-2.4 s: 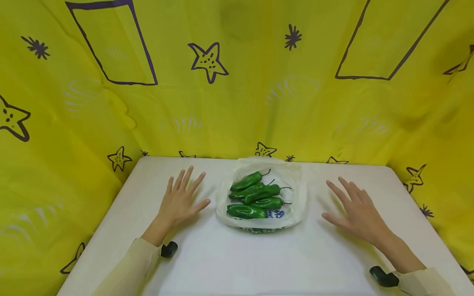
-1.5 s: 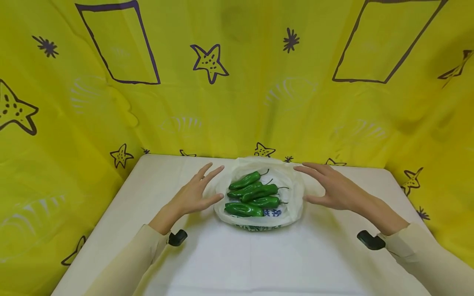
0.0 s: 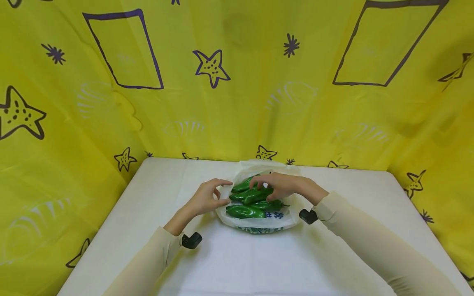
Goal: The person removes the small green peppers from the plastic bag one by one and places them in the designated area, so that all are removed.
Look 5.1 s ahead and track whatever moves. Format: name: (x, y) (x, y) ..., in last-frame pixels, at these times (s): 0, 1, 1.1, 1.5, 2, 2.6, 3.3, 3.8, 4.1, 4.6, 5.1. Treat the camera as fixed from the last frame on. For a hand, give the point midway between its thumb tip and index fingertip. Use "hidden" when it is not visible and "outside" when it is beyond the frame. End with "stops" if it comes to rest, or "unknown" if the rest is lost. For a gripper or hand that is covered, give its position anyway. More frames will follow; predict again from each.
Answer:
green pepper: (258, 195) (258, 195) (258, 195) (259, 188) (266, 176) (279, 172) (302, 170) (313, 174) (319, 178) (324, 183) (324, 188)
right hand: (262, 195) (264, 195) (263, 195) (263, 187) (268, 175) (280, 170) (306, 166) (318, 169) (323, 174) (329, 181) (329, 186)

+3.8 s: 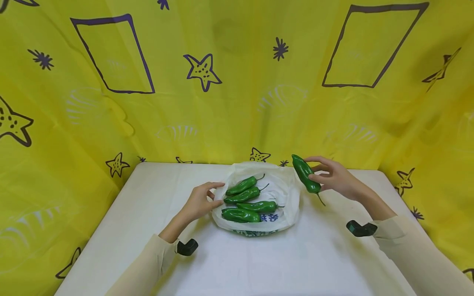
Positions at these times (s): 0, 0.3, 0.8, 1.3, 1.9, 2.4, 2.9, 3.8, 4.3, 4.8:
green pepper: (306, 174) (311, 178) (316, 183) (315, 187) (317, 188) (317, 188) (318, 188) (318, 192) stops
right hand: (310, 170) (315, 174) (321, 182) (322, 187) (322, 188) (323, 188) (323, 188) (325, 188) (327, 187) (327, 182)

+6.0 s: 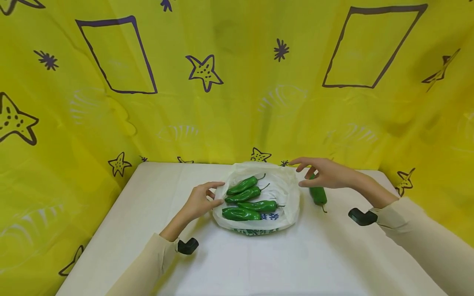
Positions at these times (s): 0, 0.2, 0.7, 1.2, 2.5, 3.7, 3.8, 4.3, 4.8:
slender green pepper: (260, 206) (260, 206) (260, 206) (260, 206) (258, 206) (258, 205) (258, 204) (257, 202) (255, 198)
right hand: (298, 175) (292, 177) (276, 180) (266, 187) (259, 206) (261, 208) (261, 208) (262, 204) (262, 199)

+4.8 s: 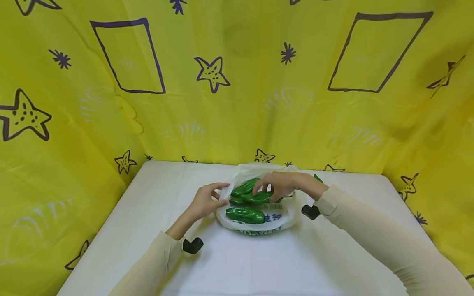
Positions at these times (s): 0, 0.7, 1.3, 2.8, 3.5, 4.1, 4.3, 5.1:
slender green pepper: (259, 198) (256, 192) (255, 184) (306, 173) (332, 175) (338, 184) (338, 187) (338, 194)
right hand: (266, 200) (260, 195) (260, 187) (311, 174) (337, 177) (342, 184) (342, 187) (341, 193)

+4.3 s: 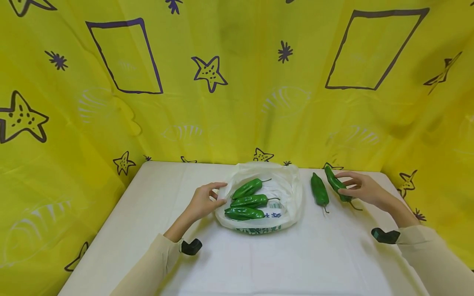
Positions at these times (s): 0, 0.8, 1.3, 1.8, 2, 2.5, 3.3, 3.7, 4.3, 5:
right hand: (341, 185) (340, 191) (338, 191) (338, 191) (338, 191) (341, 192) (343, 190) (342, 184) (330, 171) (311, 160)

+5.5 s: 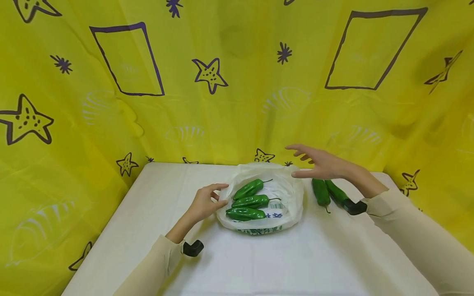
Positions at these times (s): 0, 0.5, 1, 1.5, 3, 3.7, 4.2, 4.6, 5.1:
right hand: (294, 162) (278, 168) (265, 177) (257, 185) (253, 203) (253, 203) (251, 204) (252, 200) (255, 193)

